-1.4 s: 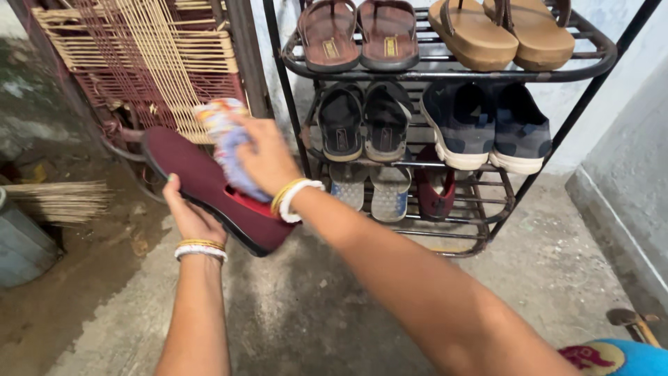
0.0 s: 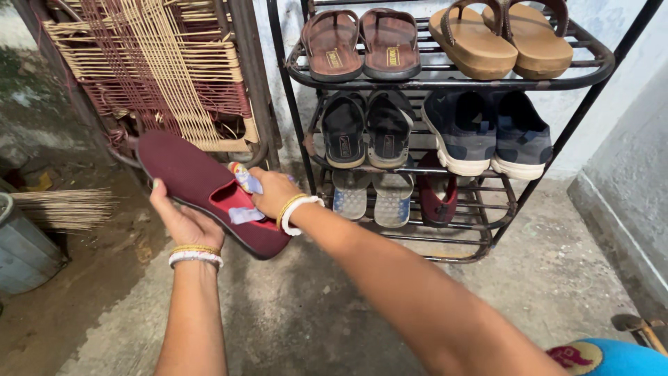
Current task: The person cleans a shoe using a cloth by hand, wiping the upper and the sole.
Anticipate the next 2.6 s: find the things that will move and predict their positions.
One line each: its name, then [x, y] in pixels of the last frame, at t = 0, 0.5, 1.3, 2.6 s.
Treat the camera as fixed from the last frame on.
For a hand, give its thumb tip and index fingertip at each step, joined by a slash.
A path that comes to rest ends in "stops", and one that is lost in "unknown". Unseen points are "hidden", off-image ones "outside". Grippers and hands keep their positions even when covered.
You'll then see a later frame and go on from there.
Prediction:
maroon slip-on shoe: [211, 194] [189, 197] [205, 194] [182, 219]
light blue patterned cloth: [246, 195] [268, 231] [296, 234] [277, 256]
left hand: [155, 180]/[180, 163] [171, 185]/[157, 187] [184, 180]/[174, 173] [157, 206]/[145, 215]
right hand: [255, 196]/[249, 170] [267, 221]/[271, 211] [284, 209]/[285, 205] [292, 265]/[279, 249]

